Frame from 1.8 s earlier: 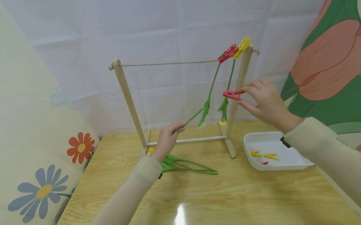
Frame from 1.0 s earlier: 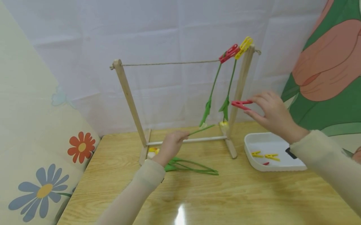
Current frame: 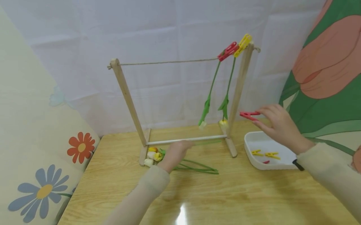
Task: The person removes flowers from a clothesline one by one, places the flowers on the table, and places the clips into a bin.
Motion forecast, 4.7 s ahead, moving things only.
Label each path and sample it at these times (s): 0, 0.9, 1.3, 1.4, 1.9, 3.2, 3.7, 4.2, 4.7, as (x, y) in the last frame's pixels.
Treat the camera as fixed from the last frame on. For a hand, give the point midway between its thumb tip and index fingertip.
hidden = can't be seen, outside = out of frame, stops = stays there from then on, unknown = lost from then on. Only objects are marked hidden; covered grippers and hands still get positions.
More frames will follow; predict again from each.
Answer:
artificial tulip: (182, 147) (183, 152) (183, 154) (183, 155) (182, 156) (181, 160) (181, 160) stops
red clothespin: (249, 116) (252, 123) (254, 127) (254, 128) (255, 131) (259, 140) (258, 142) (257, 143) (254, 146)
left hand: (193, 146) (193, 152) (193, 156) (192, 157) (190, 158) (190, 164) stops
right hand: (258, 118) (258, 125) (260, 129) (261, 130) (262, 134) (265, 142) (263, 144) (263, 146) (260, 148)

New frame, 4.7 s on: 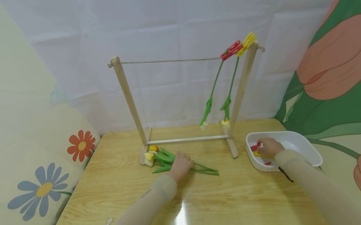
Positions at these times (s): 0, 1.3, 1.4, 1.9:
left hand: (191, 166) (195, 129) (197, 123) unknown
right hand: (261, 150) (263, 89) (261, 80) unknown

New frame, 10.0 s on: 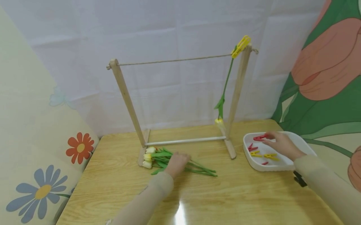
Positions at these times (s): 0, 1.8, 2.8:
red clothespin: (261, 138) (266, 150) (266, 150)
left hand: (187, 162) (185, 151) (189, 141)

